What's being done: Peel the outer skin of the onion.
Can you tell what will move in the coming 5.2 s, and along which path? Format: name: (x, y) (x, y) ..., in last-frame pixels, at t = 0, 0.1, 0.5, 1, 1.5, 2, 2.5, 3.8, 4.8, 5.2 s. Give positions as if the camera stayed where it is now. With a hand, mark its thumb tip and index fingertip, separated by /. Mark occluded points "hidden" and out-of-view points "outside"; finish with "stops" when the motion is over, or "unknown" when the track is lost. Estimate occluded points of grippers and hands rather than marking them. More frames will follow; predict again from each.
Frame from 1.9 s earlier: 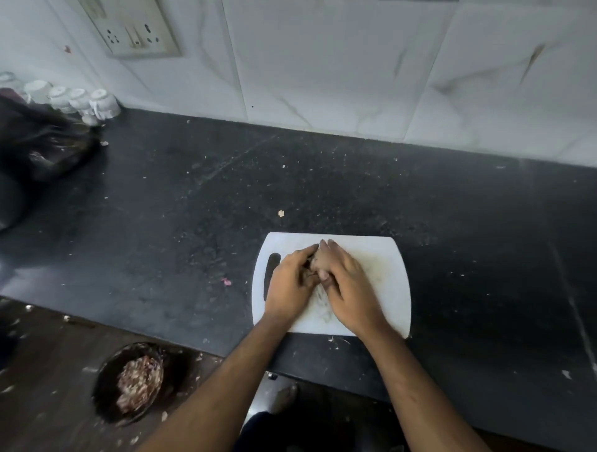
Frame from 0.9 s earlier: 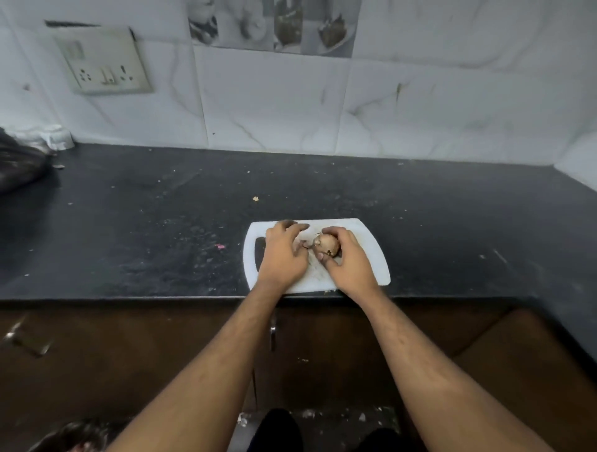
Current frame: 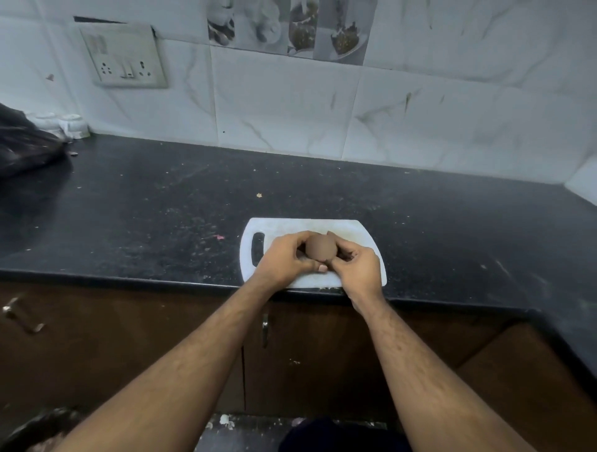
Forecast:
left hand: (325, 269)/(323, 240) (324, 267)/(320, 242) (327, 262)/(324, 237) (327, 263)/(317, 239) (318, 259)/(311, 238) (321, 264)/(306, 244) (323, 270)/(303, 250) (312, 238)/(315, 240) (309, 240)/(312, 238) (300, 259)/(314, 237)
right hand: (322, 256)/(329, 234) (330, 250)/(330, 238) (335, 242)/(333, 244) (363, 239)/(357, 238) (325, 246)/(321, 239) (331, 238)/(329, 227) (334, 242)/(335, 245) (325, 248)/(327, 230) (322, 242)/(319, 231) (328, 240)/(326, 235)

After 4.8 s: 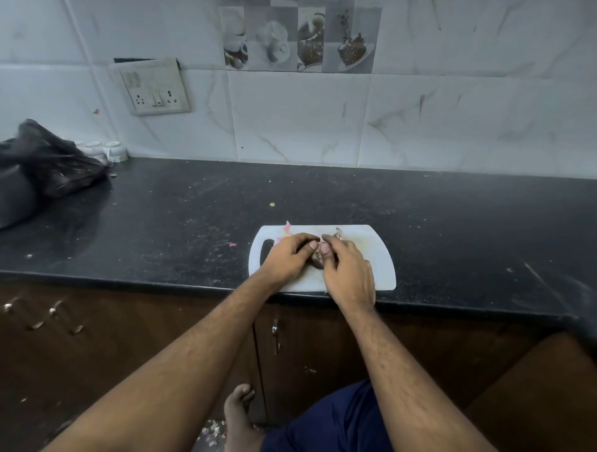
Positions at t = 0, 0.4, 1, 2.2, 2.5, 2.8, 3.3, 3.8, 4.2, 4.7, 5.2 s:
left hand: (315, 245)/(319, 243) (306, 264)/(321, 242) (330, 267)/(323, 246) (330, 277)/(320, 239) (322, 263)/(323, 237) (319, 270)/(320, 239) (319, 252)/(315, 257) (303, 246)/(308, 243) (329, 268)/(320, 243) (323, 261)/(318, 248) (323, 256)/(318, 250)
right hand: (326, 246)/(324, 235) (333, 244)/(332, 239) (327, 247)/(329, 247) (330, 245)/(328, 246) (337, 249)/(332, 255) (332, 246)/(332, 239) (336, 245)/(330, 251) (334, 245)/(329, 248) stops

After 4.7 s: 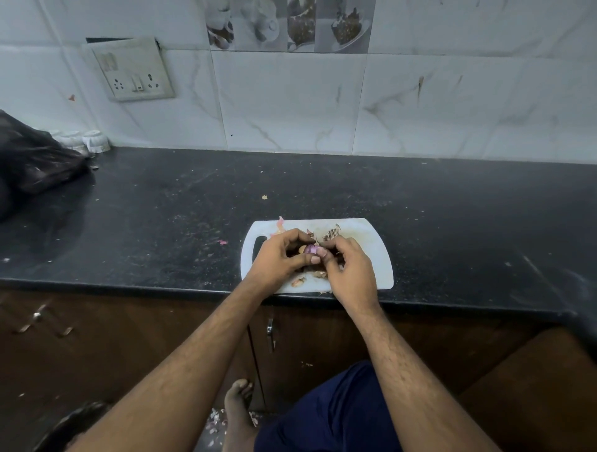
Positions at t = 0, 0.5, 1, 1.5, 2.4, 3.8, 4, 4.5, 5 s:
left hand: (318, 260)/(313, 246) (319, 255)/(313, 248) (303, 241)/(312, 244) (314, 268)/(323, 241) (314, 270)/(308, 242) (317, 265)/(318, 236) (321, 273)/(316, 234) (318, 275)/(313, 243) (319, 278)/(313, 243)
right hand: (322, 249)/(322, 248) (327, 246)/(323, 243) (331, 247)/(323, 240) (325, 249)/(322, 244) (319, 255)/(320, 247) (325, 252)/(323, 241) (323, 254)/(321, 244) (321, 260)/(322, 248) (337, 252)/(330, 241)

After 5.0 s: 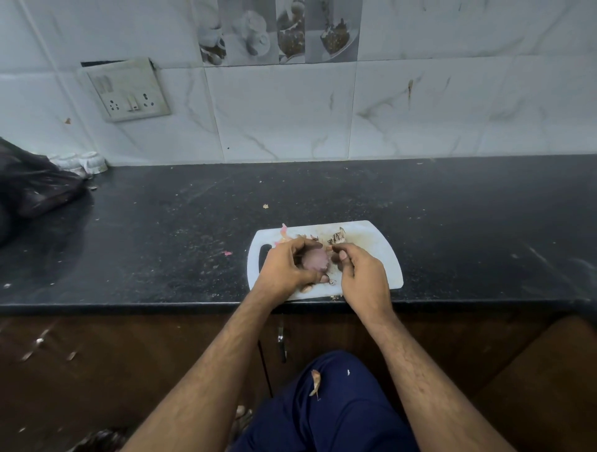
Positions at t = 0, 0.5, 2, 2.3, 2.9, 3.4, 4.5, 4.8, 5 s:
left hand: (328, 282)/(319, 247) (327, 276)/(318, 246) (318, 266)/(314, 235) (321, 269)/(316, 240) (320, 273)/(314, 245) (319, 275)/(315, 248) (323, 277)/(310, 254) stops
right hand: (344, 255)/(336, 244) (327, 261)/(325, 253) (345, 252)/(345, 242) (339, 243)/(336, 236) (327, 262)/(324, 247) (332, 252)/(330, 244) (324, 259)/(323, 246) stops

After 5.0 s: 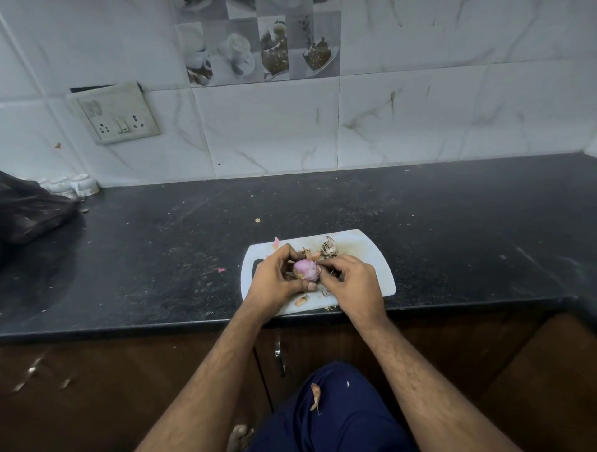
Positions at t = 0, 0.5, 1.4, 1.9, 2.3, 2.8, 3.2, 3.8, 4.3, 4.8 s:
left hand: (316, 289)/(300, 268) (315, 288)/(301, 263) (320, 291)/(296, 269) (317, 285)/(308, 260) (315, 282)/(307, 260) (314, 285)/(307, 265) (315, 281)/(308, 266) (314, 279)/(310, 262) (311, 276)/(308, 253) (325, 286)/(312, 254)
right hand: (316, 268)/(318, 258) (334, 264)/(329, 251) (313, 269)/(309, 253) (323, 261)/(316, 250) (319, 266)/(318, 251) (318, 269)/(320, 256) (322, 266)/(323, 263) (329, 264)/(331, 260) (318, 267)/(318, 252) (328, 265)/(324, 257)

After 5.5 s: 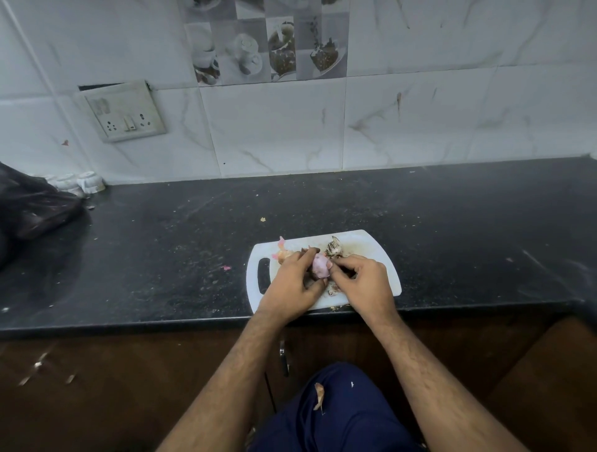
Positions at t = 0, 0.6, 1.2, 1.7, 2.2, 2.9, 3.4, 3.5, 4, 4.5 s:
small red onion: (321, 267) (320, 266) (319, 267) (319, 267) (320, 268) (319, 267) (317, 269) (317, 269) (315, 270) (312, 275)
left hand: (326, 277)/(317, 247) (325, 276)/(315, 246) (325, 277)/(319, 251) (325, 279)/(323, 253) (327, 280)/(319, 251) (326, 281)/(321, 254) (320, 285)/(318, 261) (321, 285)/(317, 261) (329, 284)/(309, 265) (328, 291)/(307, 271)
right hand: (329, 264)/(330, 257) (331, 263)/(328, 257) (333, 264)/(330, 263) (333, 265)/(330, 269) (331, 267)/(329, 270) (330, 267)/(327, 265) (335, 262)/(333, 262) (342, 260)/(339, 254) (330, 264)/(325, 260) (325, 274)/(321, 268)

